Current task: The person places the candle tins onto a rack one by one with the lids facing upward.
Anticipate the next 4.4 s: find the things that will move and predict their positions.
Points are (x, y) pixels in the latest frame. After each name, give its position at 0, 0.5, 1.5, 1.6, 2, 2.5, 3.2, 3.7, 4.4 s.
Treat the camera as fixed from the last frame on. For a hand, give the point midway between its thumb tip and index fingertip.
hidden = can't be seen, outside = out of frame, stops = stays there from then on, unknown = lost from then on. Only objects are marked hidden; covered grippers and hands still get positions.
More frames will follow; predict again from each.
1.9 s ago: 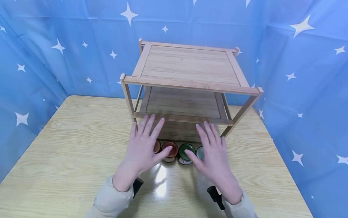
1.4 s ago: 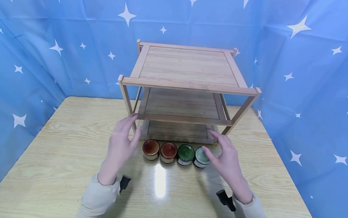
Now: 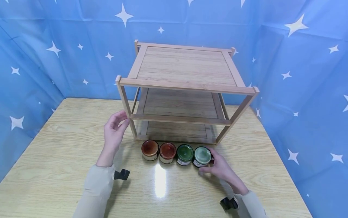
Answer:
green candle jar with pale base: (202, 157) (201, 157) (212, 150) (214, 148) (219, 141) (223, 128) (219, 104) (208, 87) (194, 70)
right hand: (205, 159) (204, 159) (215, 151) (217, 149) (223, 142) (228, 130) (222, 106) (213, 89) (198, 71)

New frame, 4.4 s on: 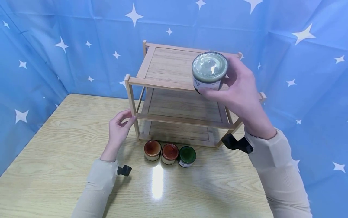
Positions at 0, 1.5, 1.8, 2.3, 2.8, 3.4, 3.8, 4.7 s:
green candle jar with pale base: (209, 73) (173, 51) (171, 52) (167, 56) (163, 61) (159, 63) stops
right hand: (209, 74) (178, 54) (175, 53) (170, 53) (164, 55) (160, 54) (161, 55) (182, 61)

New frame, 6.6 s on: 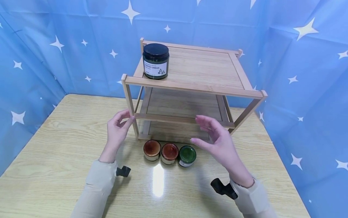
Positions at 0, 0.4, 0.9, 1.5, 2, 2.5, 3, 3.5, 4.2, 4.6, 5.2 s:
dark green candle jar: (187, 156) (187, 156) (187, 156) (187, 156) (187, 156) (187, 156) (192, 156) (199, 148) (204, 137) (207, 126) (207, 113)
right hand: (199, 130) (198, 140) (197, 147) (194, 155) (192, 157) (190, 158) (195, 158) (201, 150) (206, 138) (209, 128) (209, 115)

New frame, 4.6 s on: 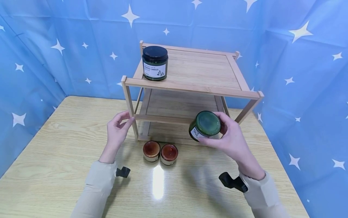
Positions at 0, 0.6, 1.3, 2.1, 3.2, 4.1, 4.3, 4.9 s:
dark green candle jar: (205, 126) (205, 114) (204, 96) (202, 73) (195, 61) (191, 60) (189, 62) (182, 63)
right hand: (207, 128) (207, 115) (204, 97) (203, 70) (198, 58) (197, 54) (193, 54) (185, 56)

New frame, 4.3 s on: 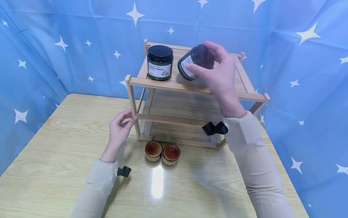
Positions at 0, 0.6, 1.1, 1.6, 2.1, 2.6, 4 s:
dark green candle jar: (195, 62) (188, 64) stops
right hand: (199, 54) (191, 56) (189, 58) (192, 58) (202, 65) (203, 85) (184, 134)

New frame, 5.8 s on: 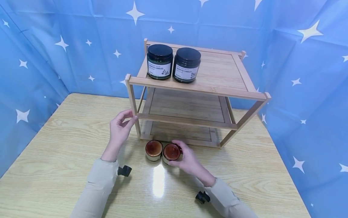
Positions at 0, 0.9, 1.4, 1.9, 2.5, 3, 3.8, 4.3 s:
amber candle jar: (172, 154) (172, 154) (175, 151) (180, 147) (193, 138) (206, 126) (221, 106) (224, 87)
right hand: (174, 153) (175, 155) (177, 152) (182, 147) (195, 138) (208, 127) (221, 105) (227, 85)

